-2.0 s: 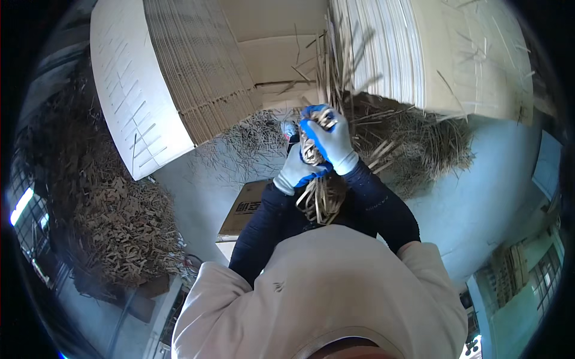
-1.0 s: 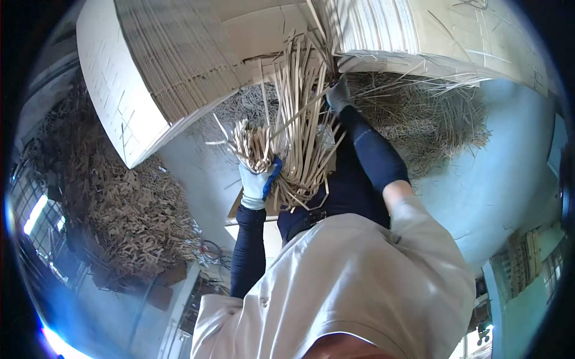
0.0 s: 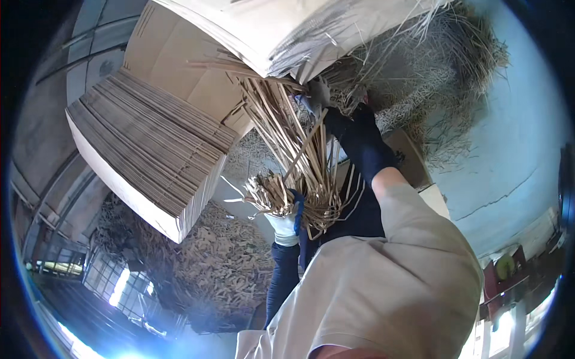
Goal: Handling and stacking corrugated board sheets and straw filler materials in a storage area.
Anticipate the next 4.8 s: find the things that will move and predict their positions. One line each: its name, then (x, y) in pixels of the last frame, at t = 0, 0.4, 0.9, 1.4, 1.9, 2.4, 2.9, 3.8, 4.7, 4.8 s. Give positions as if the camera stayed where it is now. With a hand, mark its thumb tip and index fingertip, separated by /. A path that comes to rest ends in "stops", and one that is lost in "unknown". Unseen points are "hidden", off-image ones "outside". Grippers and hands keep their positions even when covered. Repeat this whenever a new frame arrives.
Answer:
large bundle of cardboard strips: (292, 171) (283, 169) (278, 185) (293, 221) (326, 264) (256, 225) (285, 196) (267, 210) (263, 197) (259, 203)
small bunch of long cardboard strips: (261, 74) (263, 57) (228, 83) (321, 213) (361, 358) (233, 324) (271, 268) hidden hidden hidden
left hand: (297, 198)/(273, 181) (292, 199)/(291, 185) (253, 204)/(271, 188) (259, 230)/(278, 209) (315, 273)/(326, 252) (260, 244)/(267, 222) (288, 212)/(290, 194) (263, 228)/(256, 216) (265, 215)/(260, 202) (262, 221)/(257, 208)
right hand: (303, 89)/(303, 79) (311, 80)/(319, 75) (319, 83)/(333, 84) (379, 134)/(380, 127) (405, 248)/(393, 238) (284, 207)/(272, 198) (311, 176)/(306, 165) (307, 73)/(309, 69) (361, 126)/(370, 114) (342, 107)/(352, 94)

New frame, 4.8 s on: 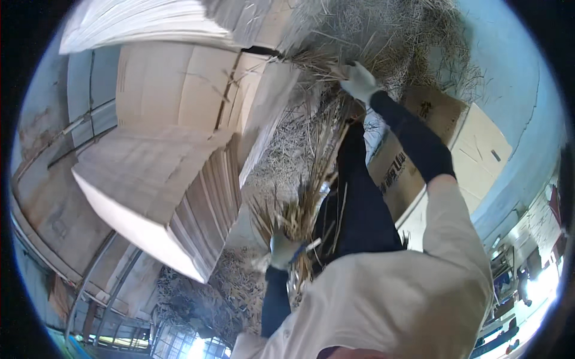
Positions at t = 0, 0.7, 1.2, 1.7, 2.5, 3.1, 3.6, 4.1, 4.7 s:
large bundle of cardboard strips: (296, 217) (309, 222) (313, 214) (314, 224) (308, 226) (262, 303) (295, 265) (330, 124) (333, 91)
handful of thin cardboard shreds: hidden (289, 60) (350, 72) (294, 70) (371, 99) hidden hidden hidden hidden
left hand: (307, 237)/(297, 224) (317, 243)/(304, 234) (321, 234)/(310, 221) (323, 241)/(312, 235) (318, 244)/(310, 235) (277, 298)/(263, 294) (295, 277)/(293, 258) (332, 125)/(321, 114) (337, 84)/(332, 71)
right hand: (337, 79)/(339, 62) (287, 66)/(291, 61) (368, 82)/(376, 79) (295, 81)/(300, 62) (389, 119)/(389, 112) (276, 319)/(262, 313) (298, 267)/(288, 268) (351, 106)/(369, 110) (342, 88)/(336, 86)

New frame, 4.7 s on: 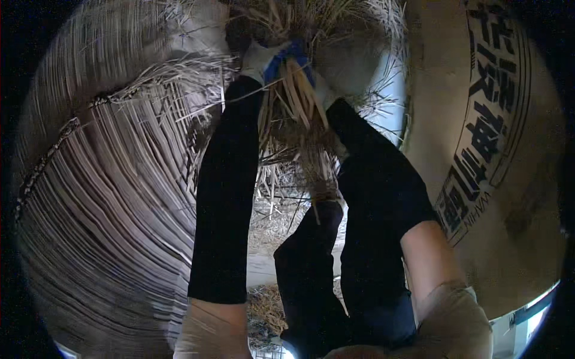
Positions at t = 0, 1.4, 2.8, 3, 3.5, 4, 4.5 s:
large bundle of cardboard strips: (292, 76) outside outside outside (287, 341) hidden hidden
left hand: (293, 62)/(277, 45) outside outside outside (287, 357)/(278, 354) (370, 329)/(373, 323) (395, 327)/(396, 324)
right hand: (302, 64)/(291, 66) outside outside/(296, 358) outside (274, 332)/(276, 329) outside/(301, 357) outside

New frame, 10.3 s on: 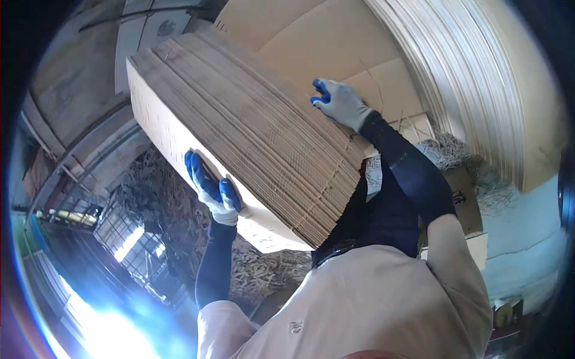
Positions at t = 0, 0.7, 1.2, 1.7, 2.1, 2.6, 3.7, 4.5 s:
long cardboard offcut strip: hidden hidden hidden (322, 63) (357, 65) (431, 140) hidden hidden
right hand: (317, 101)/(319, 84) (304, 91)/(306, 86) (305, 88)/(309, 84) (327, 85)/(330, 84) (365, 88)/(365, 81) (432, 170)/(438, 157) (305, 134)/(304, 105) (325, 133)/(326, 111)

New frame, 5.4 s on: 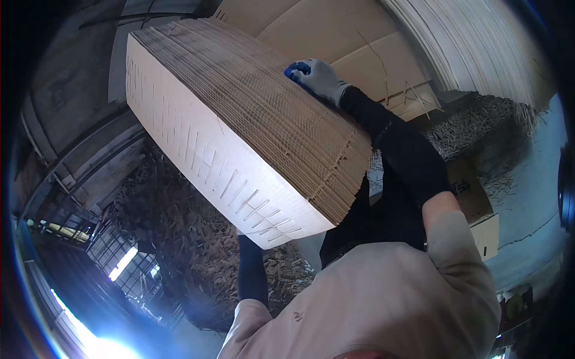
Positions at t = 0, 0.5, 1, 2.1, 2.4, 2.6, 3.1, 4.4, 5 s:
short cardboard offcut strip: hidden (317, 88) (355, 68) hidden hidden hidden hidden hidden hidden
thin cardboard offcut strip: hidden hidden hidden hidden hidden hidden hidden (306, 71) (308, 57)
right hand: (293, 72)/(296, 67) (306, 63)/(307, 62) (356, 52)/(348, 53) (351, 114)/(349, 102) (371, 121)/(372, 115) (383, 138)/(385, 127) (325, 87)/(327, 74) (317, 77)/(324, 75) (331, 57)/(336, 53)

